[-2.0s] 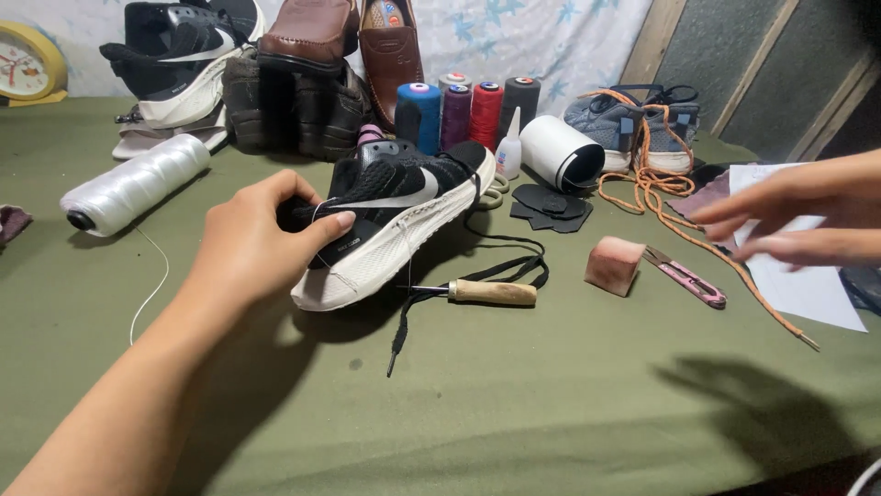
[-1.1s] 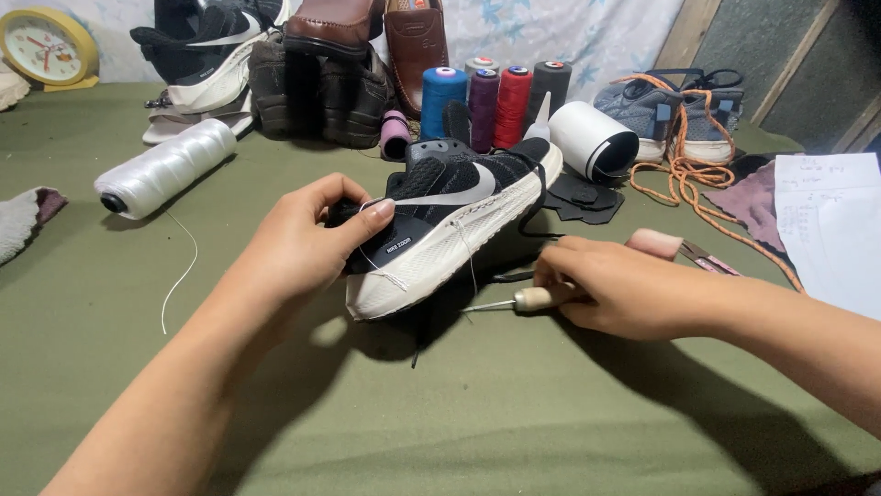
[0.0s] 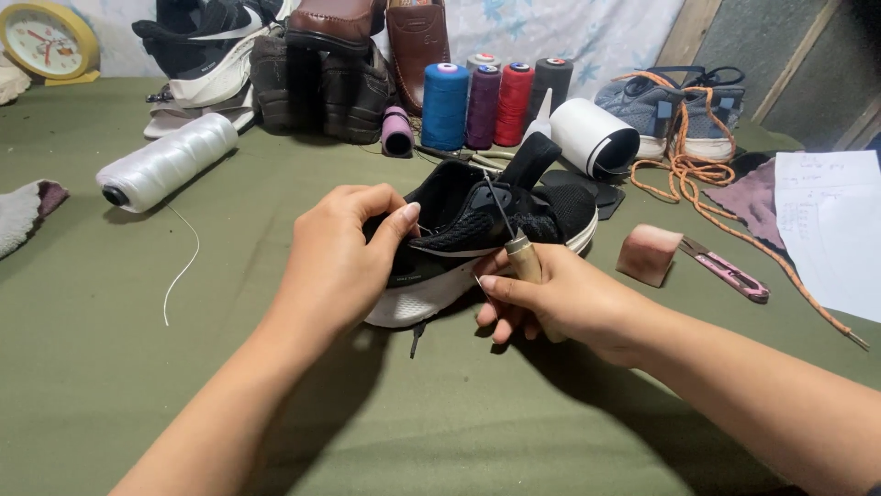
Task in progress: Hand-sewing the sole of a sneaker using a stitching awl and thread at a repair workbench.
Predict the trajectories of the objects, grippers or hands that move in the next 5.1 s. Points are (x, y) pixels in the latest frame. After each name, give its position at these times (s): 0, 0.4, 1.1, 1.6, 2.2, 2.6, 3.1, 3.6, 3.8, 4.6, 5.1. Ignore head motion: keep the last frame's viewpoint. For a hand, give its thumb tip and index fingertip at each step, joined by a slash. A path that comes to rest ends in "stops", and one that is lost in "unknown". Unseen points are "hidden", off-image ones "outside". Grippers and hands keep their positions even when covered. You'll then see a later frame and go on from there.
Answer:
black sneaker with white sole: (468, 241) (467, 241) (471, 232) (482, 212) (487, 210) (489, 212) (475, 216) (482, 223) (482, 218) (485, 222) (488, 224)
wooden-handled stitching awl: (523, 259) (519, 263) (524, 245) (581, 197) (567, 203) (570, 213) (606, 213) (652, 214) (677, 214) (557, 277) (549, 284)
white stitching thread: (476, 278) (475, 278) (474, 263) (492, 221) (487, 221) (496, 228) (494, 273) stops
left hand: (410, 208)/(411, 235) (389, 195)/(402, 227) (364, 165)/(376, 197) (387, 168)/(375, 199) (476, 207)/(420, 163) (476, 221)/(419, 176) (469, 221)/(406, 188) (473, 230)/(419, 203) (474, 229)/(421, 203) (478, 236)/(410, 197) (481, 240)/(411, 188)
right hand: (481, 280)/(477, 282) (478, 289)/(472, 282) (490, 277)/(473, 268) (528, 222)/(510, 229) (518, 225)/(501, 234) (524, 238)/(510, 248) unknown

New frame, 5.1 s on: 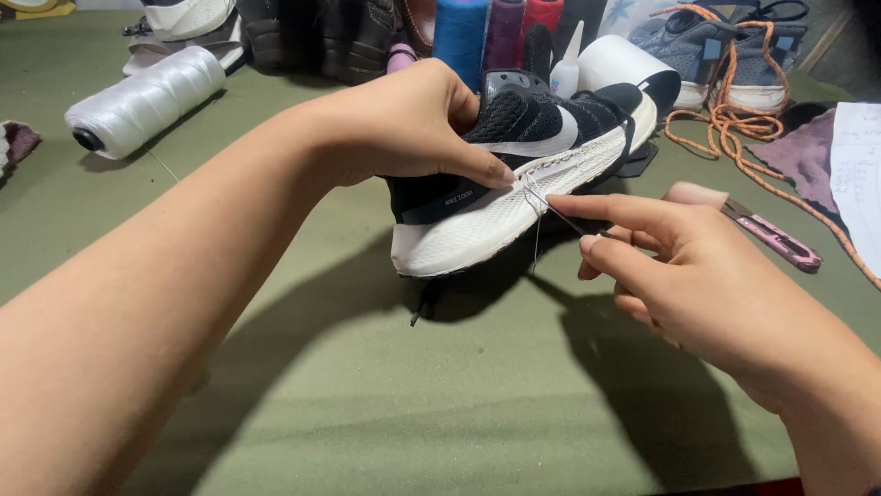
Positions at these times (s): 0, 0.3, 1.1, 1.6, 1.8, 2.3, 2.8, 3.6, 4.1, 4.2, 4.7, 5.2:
black sneaker with white sole: (520, 165) (524, 167) (521, 168) (520, 166) (513, 166) (521, 177) (523, 171) (550, 183) (516, 185) (510, 181) (510, 181) (495, 154)
wooden-handled stitching awl: (589, 237) (589, 237) (587, 231) (582, 220) (563, 202) (575, 234) (555, 287) (559, 311) (554, 278) (552, 275) (533, 274) (520, 228)
white stitching thread: (537, 231) (537, 231) (537, 231) (537, 231) (537, 231) (537, 231) (495, 275) (483, 219) (456, 194) (463, 186) (481, 223) (481, 223)
left hand: (509, 186)/(431, 118) (509, 189)/(436, 124) (516, 130)/(429, 118) (516, 177)/(434, 133) (510, 170)/(430, 134) (505, 185)/(453, 152) (474, 231)/(458, 241) (388, 208)/(419, 202) (417, 145)/(428, 148) (422, 134)/(436, 132) (455, 238)/(446, 192) (471, 188)/(425, 147)
right hand: (587, 241)/(547, 206) (588, 244)/(549, 204) (588, 239)/(547, 203) (599, 222)/(551, 200) (586, 206)/(530, 210) (567, 236)/(544, 210) (536, 293)/(531, 189) (531, 318)/(544, 244) (532, 288)/(530, 168) (528, 284)/(542, 143) (507, 286)/(518, 261) (518, 243)/(505, 215)

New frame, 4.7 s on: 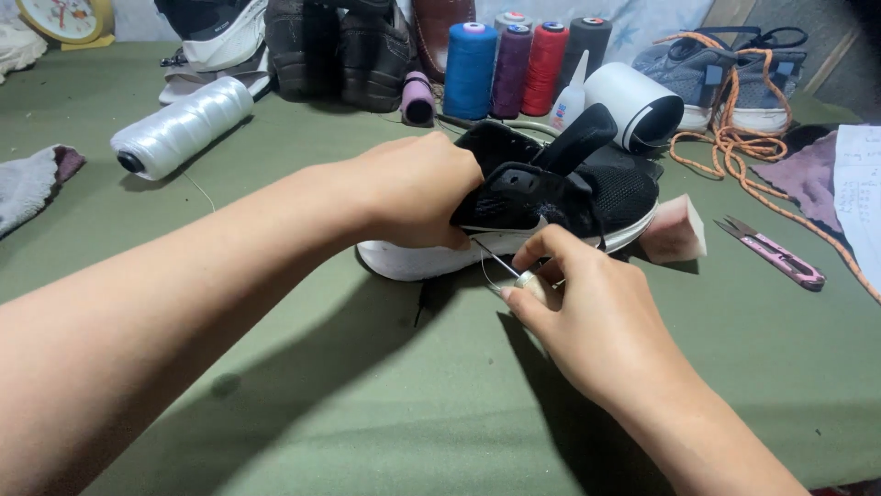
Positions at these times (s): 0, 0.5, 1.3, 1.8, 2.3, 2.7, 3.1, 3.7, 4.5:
black sneaker with white sole: (512, 200) (498, 175) (488, 162) (480, 167) (500, 174) (505, 162) (511, 148) (513, 142) (523, 139)
wooden-handled stitching awl: (534, 287) (522, 244) (506, 211) (510, 208) (503, 230) (510, 260) (513, 255) (520, 265) (521, 267)
white stitching thread: (486, 273) (486, 273) (486, 273) (486, 273) (486, 273) (441, 223) (393, 169) (380, 185) (362, 183)
left hand: (461, 253)/(452, 210) (476, 206)/(433, 169) (468, 182)/(431, 153) (472, 178)/(438, 159) (480, 198)/(464, 186) (442, 222)/(437, 227) (422, 215)/(439, 228) (400, 244)/(429, 251) (452, 273)/(423, 237)
right hand: (509, 298)/(520, 275) (520, 258)/(507, 232) (512, 219)/(498, 218) (503, 215)/(494, 205) (496, 235)/(493, 208) (500, 258)/(491, 238) (499, 256)/(475, 232) (512, 274)/(488, 229) (517, 282)/(487, 234)

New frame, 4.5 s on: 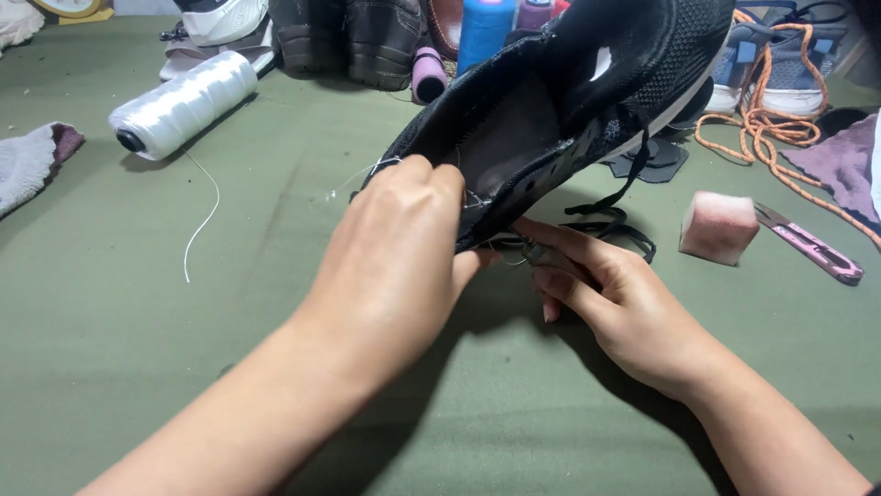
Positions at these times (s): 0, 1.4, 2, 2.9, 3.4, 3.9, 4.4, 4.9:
black sneaker with white sole: (557, 117) (556, 132) (550, 123) (546, 164) (542, 168) (541, 170) (494, 146) (481, 146)
wooden-handled stitching awl: (548, 258) (564, 293) (562, 286) (548, 262) (536, 241) (554, 269) (619, 257) (622, 201)
white stitching thread: (379, 165) (383, 182) (380, 173) (501, 246) (501, 246) (489, 252) (479, 176) (479, 176)
left hand: (473, 264)/(444, 224) (454, 225)/(470, 249) (462, 213)/(465, 226) (486, 208)/(471, 174) (490, 204)/(470, 176) (488, 207)/(465, 180) (469, 174)/(447, 155) (470, 119)/(417, 109)
right hand: (543, 274)/(511, 221) (566, 266)/(518, 239) (563, 262)/(517, 235) (556, 240)/(518, 215) (561, 255)/(519, 216) (563, 243)/(515, 226) (624, 249)/(585, 233) (568, 184)/(562, 183)

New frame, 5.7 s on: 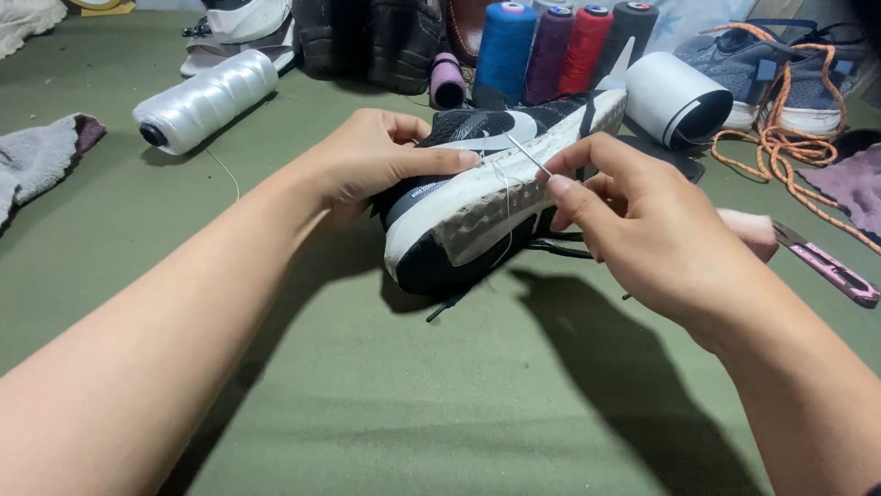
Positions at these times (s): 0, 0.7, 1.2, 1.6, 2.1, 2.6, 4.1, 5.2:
black sneaker with white sole: (489, 186) (510, 198) (510, 199) (512, 198) (519, 201) (530, 206) (509, 204) (486, 229)
wooden-handled stitching awl: (571, 197) (575, 224) (575, 222) (572, 231) (616, 235) (596, 234) (565, 217) (569, 229)
white stitching thread: (507, 193) (507, 193) (539, 193) (542, 188) (569, 219) (559, 208) (531, 204) (531, 204)
left hand: (476, 163)/(455, 161) (510, 161)/(441, 179) (516, 157)/(462, 181) (515, 156)/(476, 179) (520, 145)/(469, 184) (535, 149)/(492, 185) (458, 156)/(463, 167) (421, 245)/(410, 256)
right hand: (559, 181)/(539, 182) (580, 219)/(536, 203) (577, 226)/(536, 197) (565, 226)/(537, 195) (609, 236)/(571, 211) (590, 230)/(564, 202) (570, 217)/(560, 162) (576, 226)/(536, 177)

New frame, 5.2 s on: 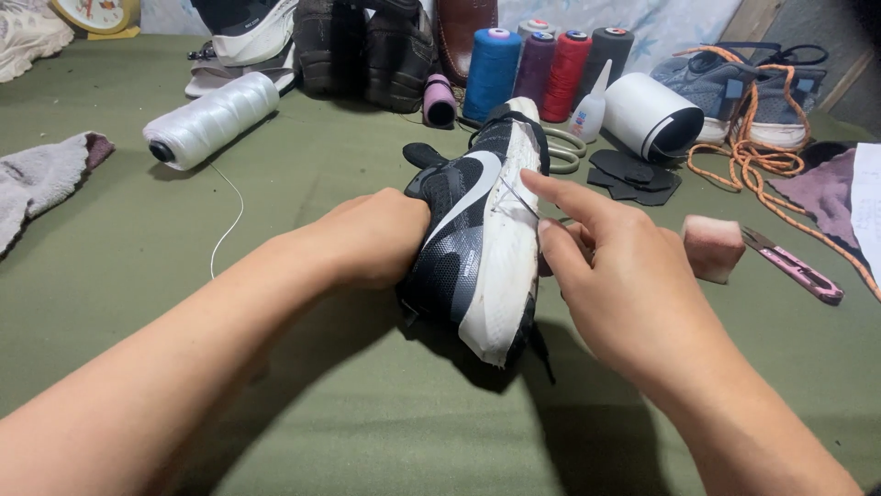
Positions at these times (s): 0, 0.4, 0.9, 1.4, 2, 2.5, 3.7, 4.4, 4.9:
wooden-handled stitching awl: (553, 230) (551, 207) (554, 207) (558, 214) (568, 228) (555, 230) (539, 222) (564, 218) (561, 221)
white stitching thread: (515, 204) (515, 204) (501, 205) (501, 205) (496, 211) (491, 212) (496, 206) (503, 206) (494, 214)
left hand: (419, 249)/(408, 260) (403, 219)/(416, 209) (477, 199)/(487, 201) (476, 202)/(482, 209) (468, 202)/(475, 211) (465, 203)/(478, 213) (478, 201)/(487, 208) (478, 206)/(483, 212) (473, 205)/(479, 210)
right hand: (559, 227)/(523, 184) (542, 206)/(503, 195) (560, 200)/(508, 188) (557, 215)/(514, 201) (571, 230)/(524, 222) (554, 229)/(508, 226) (536, 214)/(503, 208) (571, 220)/(527, 211) (573, 212)/(522, 223)

